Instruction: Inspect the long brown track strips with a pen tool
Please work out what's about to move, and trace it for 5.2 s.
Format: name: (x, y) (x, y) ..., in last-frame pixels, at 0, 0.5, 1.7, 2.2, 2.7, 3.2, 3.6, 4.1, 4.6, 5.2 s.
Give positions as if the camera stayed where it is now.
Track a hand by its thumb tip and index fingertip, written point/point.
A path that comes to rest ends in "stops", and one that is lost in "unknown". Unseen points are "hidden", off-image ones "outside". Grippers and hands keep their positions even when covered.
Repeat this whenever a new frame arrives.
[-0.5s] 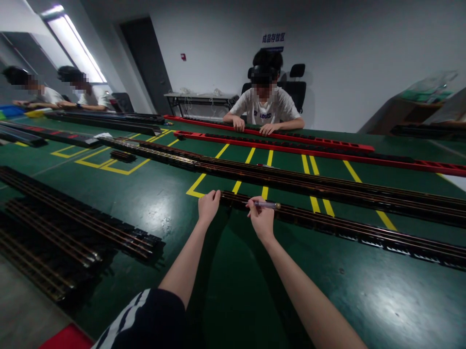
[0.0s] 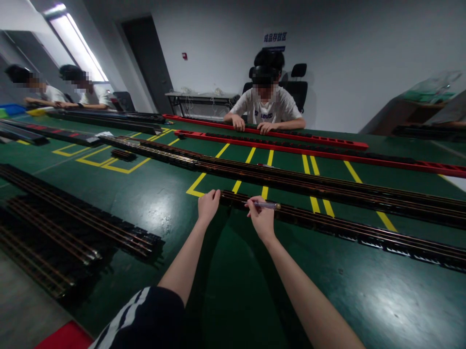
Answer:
long dark brown track strip: (342, 229) (342, 229) (335, 227) stops
purple-grey pen tool: (267, 205) (272, 204) (272, 204) (271, 203) (267, 205) (266, 204) (272, 203) (271, 204) (276, 203) (276, 205)
left hand: (218, 191)/(220, 201) (218, 191)/(220, 201) (228, 200)/(235, 192) (228, 200)/(236, 194) (222, 198)/(230, 193) (220, 199)/(228, 190) (230, 202)/(236, 192) stops

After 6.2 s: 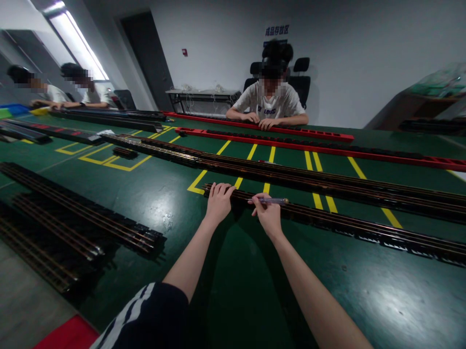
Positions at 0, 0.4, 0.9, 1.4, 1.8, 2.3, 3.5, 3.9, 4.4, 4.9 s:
purple-grey pen tool: (272, 201) (272, 201) (274, 200) (275, 201) (279, 200) (279, 200) (286, 208) (289, 208) (292, 209) (293, 210)
left hand: (227, 196)/(236, 189) (225, 195)/(235, 189) (223, 196)/(232, 188) (232, 199)/(237, 189) (236, 200)/(239, 190) (235, 199)/(239, 191) (248, 204)/(250, 193) stops
right hand: (252, 195)/(252, 200) (252, 195)/(253, 200) (254, 195)/(254, 200) (255, 196)/(256, 202) (260, 196)/(259, 201) (259, 196)/(259, 201) (266, 203)/(265, 205) (268, 203)/(267, 205) (271, 203)/(270, 206) (272, 206)/(270, 206)

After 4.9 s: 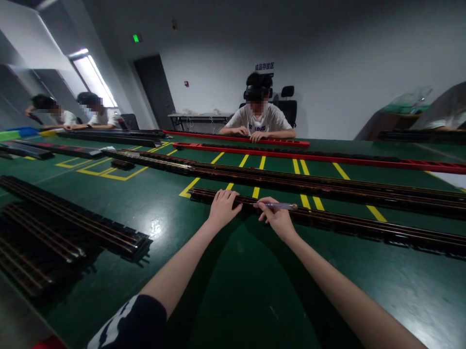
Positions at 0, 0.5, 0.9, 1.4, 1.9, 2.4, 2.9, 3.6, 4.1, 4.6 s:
left hand: (240, 203)/(239, 197) (239, 203)/(239, 195) (240, 202)/(240, 195) (239, 202)/(240, 195) (237, 202)/(241, 194) (232, 201)/(241, 194) (227, 200)/(235, 194) (225, 201)/(235, 192) (241, 204)/(243, 195) (240, 203)/(242, 195)

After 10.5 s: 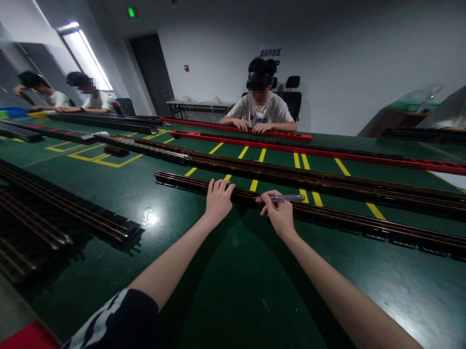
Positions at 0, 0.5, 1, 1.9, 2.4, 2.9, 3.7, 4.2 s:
left hand: (226, 194)/(235, 187) (227, 194)/(236, 187) (237, 198)/(240, 186) stops

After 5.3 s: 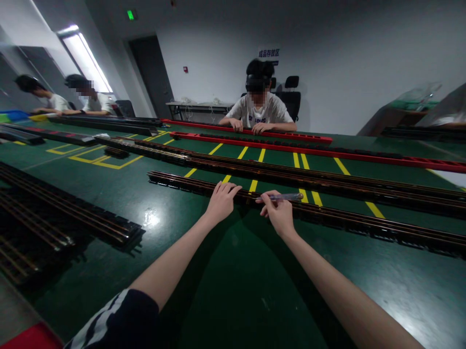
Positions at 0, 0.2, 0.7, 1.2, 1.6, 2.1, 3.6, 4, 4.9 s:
purple-grey pen tool: (282, 197) (283, 197) (287, 198) (291, 200) stops
left hand: (229, 196)/(242, 188) (229, 196)/(242, 188) (237, 200)/(243, 189) (246, 197)/(248, 192) (246, 197)/(248, 192) (245, 197)/(248, 192) (245, 198)/(251, 191) (245, 198)/(251, 191) (241, 196)/(248, 191)
right hand: (261, 192)/(261, 199) (263, 192)/(262, 199) (267, 192)/(265, 199) (268, 196)/(268, 200) stops

